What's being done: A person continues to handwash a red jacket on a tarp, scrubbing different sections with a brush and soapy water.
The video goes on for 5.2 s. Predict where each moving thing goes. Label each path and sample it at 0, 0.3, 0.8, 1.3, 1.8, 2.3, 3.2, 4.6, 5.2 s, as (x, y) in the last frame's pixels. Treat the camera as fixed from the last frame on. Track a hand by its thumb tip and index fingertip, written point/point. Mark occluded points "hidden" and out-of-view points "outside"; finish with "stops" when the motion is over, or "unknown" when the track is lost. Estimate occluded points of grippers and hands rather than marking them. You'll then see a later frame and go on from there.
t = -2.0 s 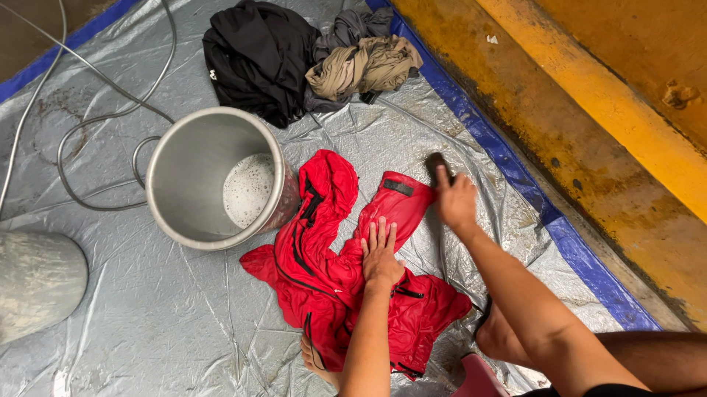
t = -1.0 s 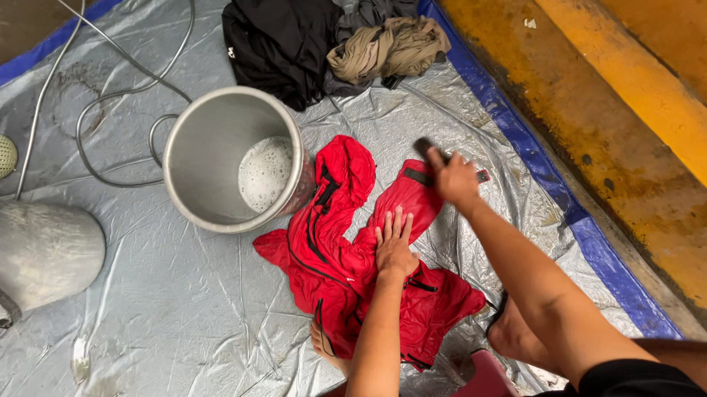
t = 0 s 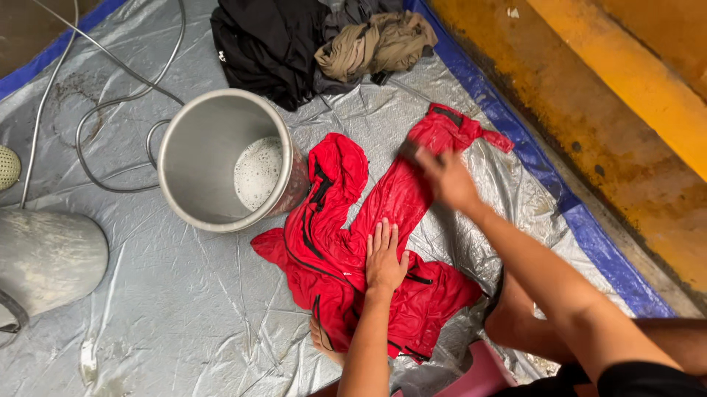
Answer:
red jacket: (359, 254) (355, 245) (356, 248) (356, 249) (355, 247) (355, 245) (356, 243) (359, 233) (372, 229)
dark scrub brush: (418, 156) (430, 160) (388, 195) (369, 206) (382, 211) (405, 208) (398, 188) (390, 179) (403, 222)
left hand: (410, 255)/(397, 226) (411, 255)/(398, 226) (404, 249)/(399, 227) (402, 250)/(398, 227) (402, 251)/(398, 225) (403, 251)/(399, 224) (403, 248)/(387, 221) (403, 260)/(397, 237) (388, 255)/(368, 232)
right hand: (428, 177)/(414, 152) (416, 177)/(424, 172) (400, 203)/(386, 192) (377, 211)/(368, 204) (398, 211)/(387, 198) (413, 202)/(423, 215) (410, 208)/(390, 191) (397, 192)/(380, 177) (413, 241)/(392, 226)

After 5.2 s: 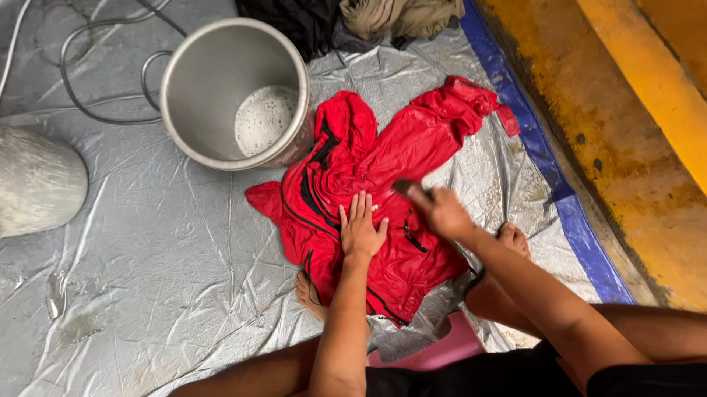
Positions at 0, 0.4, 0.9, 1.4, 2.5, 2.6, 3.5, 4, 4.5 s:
red jacket: (376, 196) (381, 193) (368, 191) (392, 187) (419, 184) (424, 190) (398, 182) (411, 187) (411, 197)
dark scrub brush: (411, 191) (422, 172) (397, 177) (421, 196) (447, 115) (446, 119) (394, 153) (425, 209) (465, 232)
left hand: (389, 224)/(371, 199) (394, 176)/(382, 155) (344, 182)/(320, 170) (395, 217)/(397, 192) (403, 179)/(390, 167) (408, 184)/(392, 175) (359, 164)/(355, 155) (357, 212)/(356, 216) (372, 230)/(362, 228)
right hand: (419, 211)/(400, 193) (432, 194)/(429, 169) (397, 201)/(403, 179) (415, 216)/(425, 193) (443, 138)/(457, 126) (443, 138)/(457, 126) (396, 175)/(401, 156) (417, 220)/(432, 204) (384, 258)/(391, 245)

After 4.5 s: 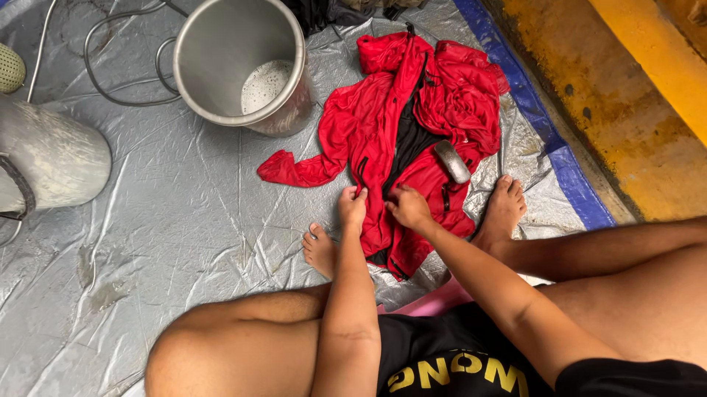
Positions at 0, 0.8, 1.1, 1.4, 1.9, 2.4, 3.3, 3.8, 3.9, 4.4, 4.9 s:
left hand: (371, 183)/(362, 183) (354, 186)/(348, 187) (371, 190)/(350, 189) (376, 196)/(356, 209) (367, 199)/(356, 199) (359, 210)/(343, 217) (373, 153)/(368, 133) (346, 176)/(334, 146) (345, 178)/(331, 147) (334, 142)/(318, 127) (331, 168)/(313, 161)
right hand: (382, 207)/(389, 196) (394, 181)/(397, 174) (387, 211)/(390, 200) (384, 227)/(386, 215) (376, 249)/(381, 224) (398, 212)/(402, 194) (394, 136)/(404, 135) (394, 127)/(405, 125) (411, 112)/(416, 111) (391, 128)/(396, 104) (417, 134)/(392, 87)

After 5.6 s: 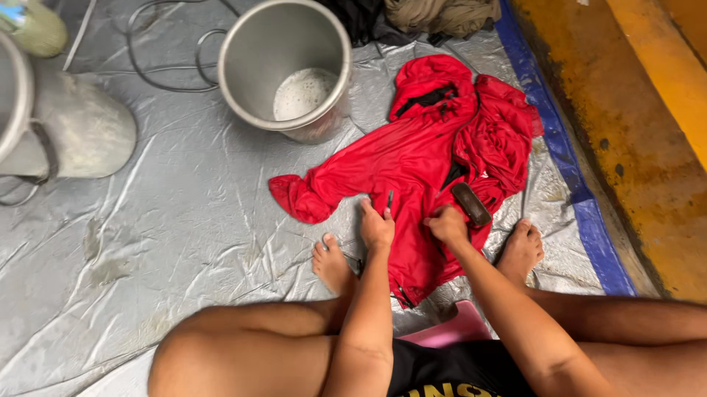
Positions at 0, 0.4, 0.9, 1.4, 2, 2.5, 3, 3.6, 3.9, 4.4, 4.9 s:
dark scrub brush: (471, 205) (471, 205) (471, 205) (471, 205) (471, 205) (471, 205) (471, 205) (484, 190) (466, 151) (484, 164) (431, 164)
left hand: (390, 209)/(369, 199) (356, 199)/(350, 200) (334, 208)/(317, 198) (350, 216)/(339, 205) (354, 216)/(348, 199) (352, 213)/(343, 208) (303, 252)/(290, 238) (307, 185)/(302, 183) (380, 186)/(373, 163) (444, 204)/(440, 184) (397, 197)/(372, 160)
right hand: (417, 224)/(431, 221) (440, 219)/(447, 195) (430, 209)/(440, 204) (410, 198)/(416, 182) (411, 159)/(404, 149) (386, 193)/(382, 173) (425, 177)/(425, 169) (482, 187)/(488, 188) (459, 168)/(465, 163) (469, 179)/(492, 169) (429, 188)/(434, 161)

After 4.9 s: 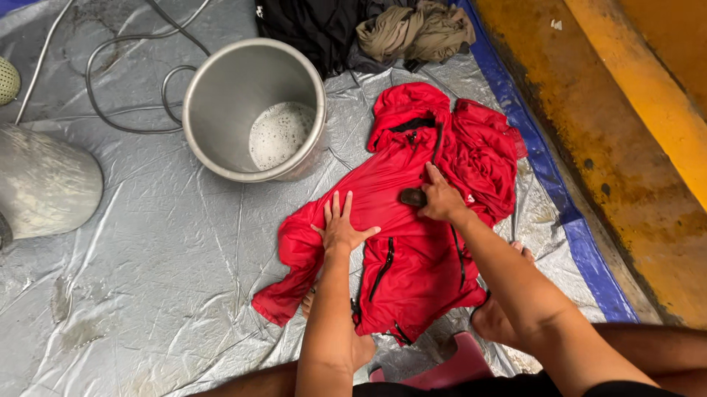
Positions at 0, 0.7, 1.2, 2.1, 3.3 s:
dark scrub brush: (414, 197) (306, 184) (322, 204) (320, 170) (381, 170)
gray bucket of soapy water: (256, 110) (249, 108) (288, 134) (326, 158) (252, 100)
left hand: (381, 235)/(352, 196) (294, 186)/(298, 177) (303, 197)/(303, 199) (328, 220)/(326, 220) (353, 196)/(326, 179)
right hand: (414, 222)/(417, 192) (322, 202)/(319, 179) (332, 225)/(333, 203) (321, 174)/(324, 172) (394, 189)/(386, 169)

